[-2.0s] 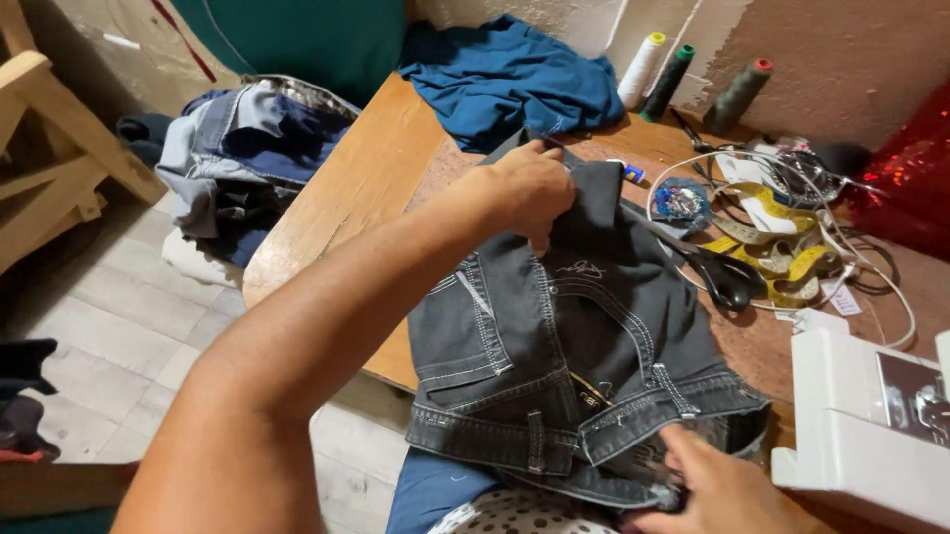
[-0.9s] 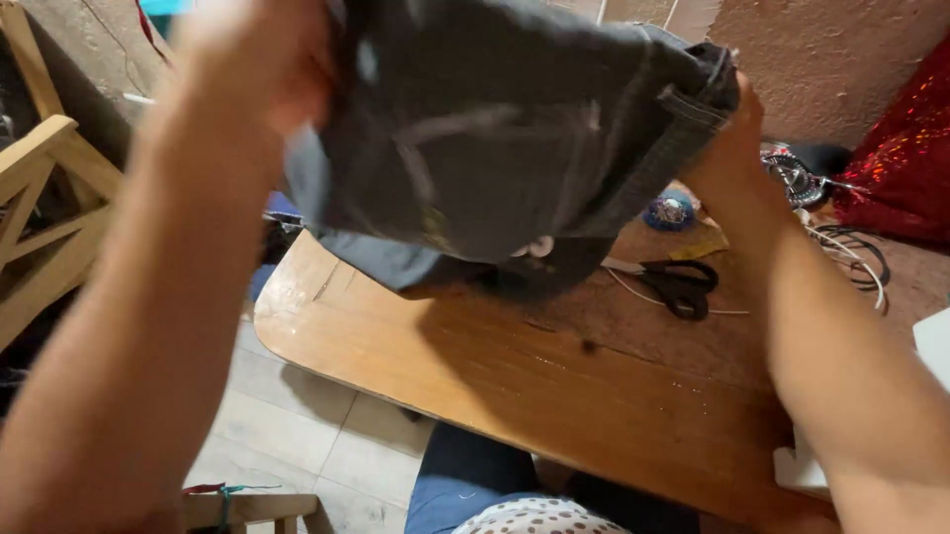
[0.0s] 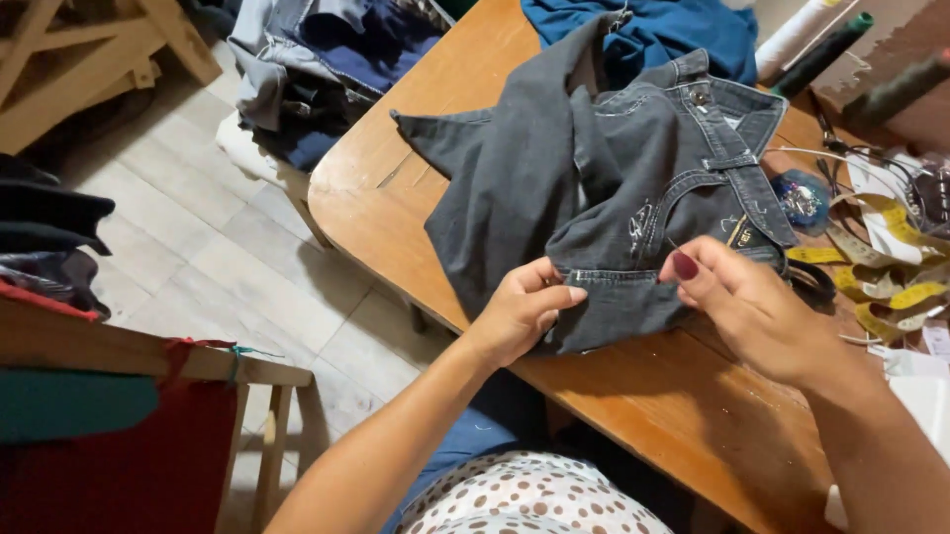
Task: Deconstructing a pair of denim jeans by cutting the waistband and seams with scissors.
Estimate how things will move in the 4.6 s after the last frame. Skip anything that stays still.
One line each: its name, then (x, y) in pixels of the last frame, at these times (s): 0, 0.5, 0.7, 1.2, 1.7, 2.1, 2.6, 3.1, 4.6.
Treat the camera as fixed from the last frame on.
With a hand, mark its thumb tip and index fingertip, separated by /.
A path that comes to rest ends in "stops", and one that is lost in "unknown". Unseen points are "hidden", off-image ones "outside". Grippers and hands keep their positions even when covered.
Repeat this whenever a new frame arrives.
dark gray denim jeans: (594, 185) (608, 197) (624, 204) (623, 224) stops
small metal thread snips: (675, 249) (664, 280) (694, 303) (707, 412) (705, 405) (707, 409) (712, 418) stops
left hand: (582, 293)/(579, 283) (643, 322)/(633, 315) (671, 337)/(665, 326) (655, 333)/(659, 336) (659, 340)/(653, 350) (661, 345)/(648, 356) (664, 350)/(673, 350) (660, 347)/(658, 355) (658, 346)/(660, 354)
right hand: (680, 263)/(673, 290) (639, 276)/(630, 266) (682, 294)/(665, 288) (712, 367)/(684, 389) (694, 357)/(677, 387) (695, 359)/(678, 390) (695, 366)/(683, 393) (691, 360)/(687, 391) (690, 363)/(681, 399)

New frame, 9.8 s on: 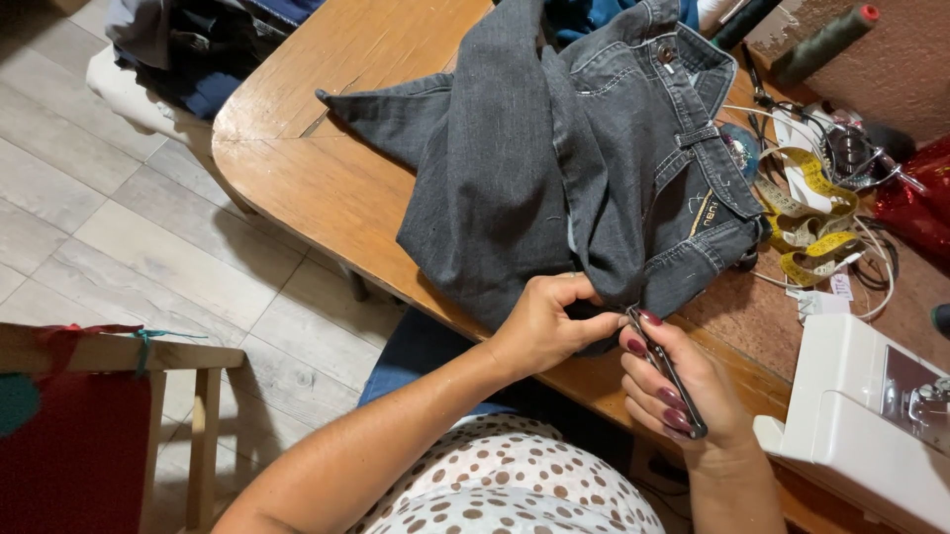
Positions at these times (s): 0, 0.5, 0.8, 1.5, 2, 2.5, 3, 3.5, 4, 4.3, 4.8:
small metal thread snips: (665, 371) (665, 371) (661, 370) (665, 369) (664, 365) (663, 368) (668, 370) (666, 367) (665, 377) (645, 367) (646, 363)
right hand: (642, 316)/(635, 353) (637, 315)/(636, 352) (633, 313)/(633, 349) (643, 314)/(641, 354) (636, 312)/(637, 348) (626, 307)/(638, 344) (642, 315)/(641, 355) (636, 312)/(638, 350) (668, 347)/(625, 366) (653, 339)/(609, 350) (650, 335)/(609, 351)

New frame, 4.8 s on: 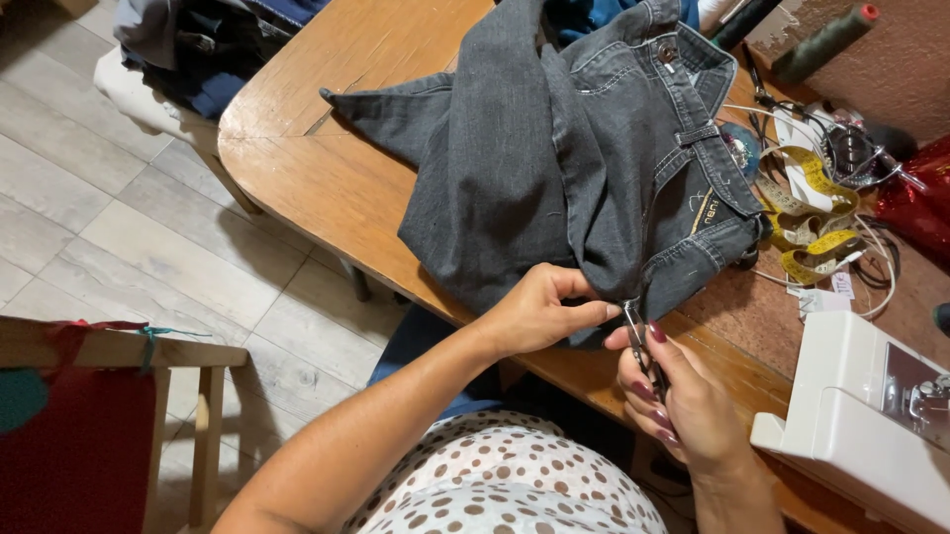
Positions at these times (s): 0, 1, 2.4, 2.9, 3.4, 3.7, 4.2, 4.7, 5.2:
small metal thread snips: (646, 356) (646, 347) (644, 343) (626, 311) (624, 306) (624, 304) (686, 326) (681, 313) (706, 336)
left hand: (616, 310)/(623, 312) (615, 314)/(620, 311) (611, 304)/(625, 299) (609, 303)/(620, 303) (610, 302)/(615, 307) (612, 301)/(617, 302) (625, 303)/(605, 312) (602, 306)/(600, 312) (660, 347)/(660, 352)
right hand: (650, 328)/(609, 345) (644, 318)/(616, 343) (645, 318)/(602, 336) (629, 321)/(606, 340) (624, 321)/(619, 338) (622, 324)/(624, 334) (650, 309)/(654, 308) (650, 292)/(650, 289) (619, 326)/(611, 308)

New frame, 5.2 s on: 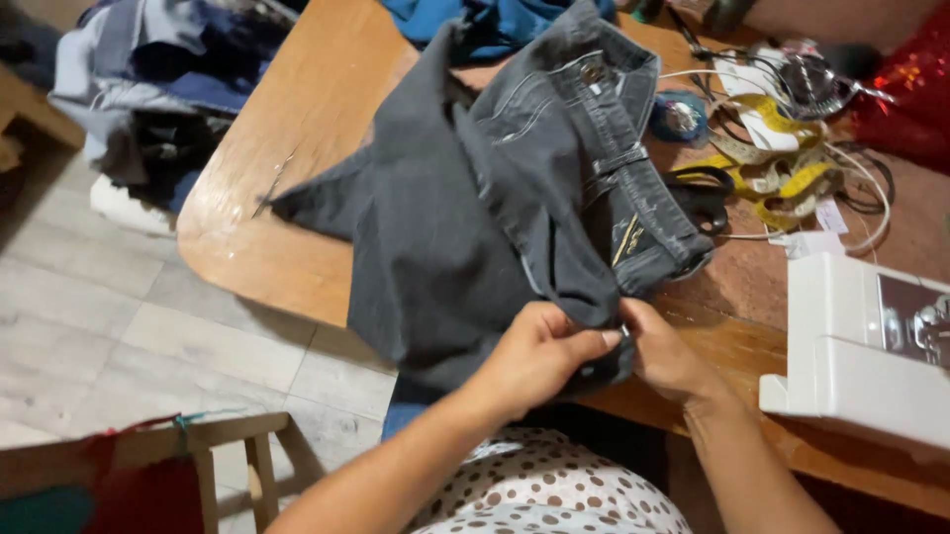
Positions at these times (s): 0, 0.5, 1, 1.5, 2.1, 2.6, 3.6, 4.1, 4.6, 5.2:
dark gray denim jeans: (505, 208) (534, 216) (546, 211) (539, 209) (540, 209) (542, 208) (550, 212) stops
small metal thread snips: (664, 316) (696, 330) (656, 327) (658, 323) (658, 320) (677, 370) (674, 354) (673, 353) (666, 341) (669, 348)
left hand: (618, 338)/(620, 343) (625, 316)/(611, 317) (642, 318)/(643, 316) (629, 322)/(632, 304) (630, 322)/(633, 303) (639, 325)/(641, 304) (661, 331)/(650, 328) (662, 331)/(646, 334) (652, 334)/(644, 324) (657, 332)/(633, 342)
right hand: (580, 324)/(572, 307) (696, 341)/(678, 337) (651, 342)/(668, 347) (651, 336)/(666, 346) (655, 330)/(666, 350) (688, 337)/(638, 373) (686, 337)/(646, 372) (685, 337)/(647, 372) (678, 337)/(643, 373) (682, 340)/(647, 380)

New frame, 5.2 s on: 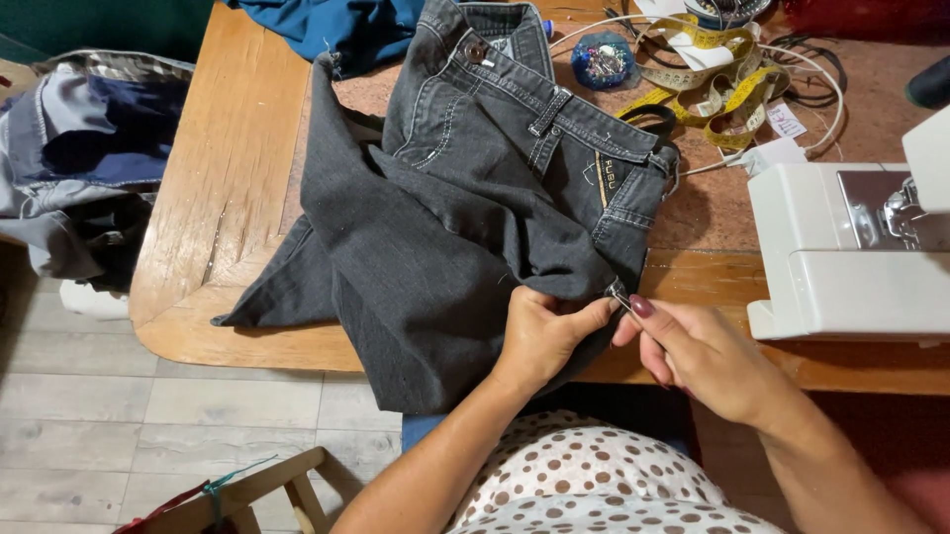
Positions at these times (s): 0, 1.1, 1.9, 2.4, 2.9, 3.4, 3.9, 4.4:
left hand: (615, 300)/(594, 316) (614, 301)/(606, 303) (616, 302)/(597, 319) (613, 300)/(599, 309) (612, 299)/(603, 291) (614, 300)/(601, 283) (613, 299)/(602, 291) (608, 297)/(600, 292)
right hand: (640, 303)/(621, 348) (634, 291)/(615, 341) (637, 302)/(620, 350) (635, 298)/(618, 345) (636, 296)/(616, 344) (633, 293)/(612, 345) (635, 292)/(612, 340) (627, 289)/(604, 335)

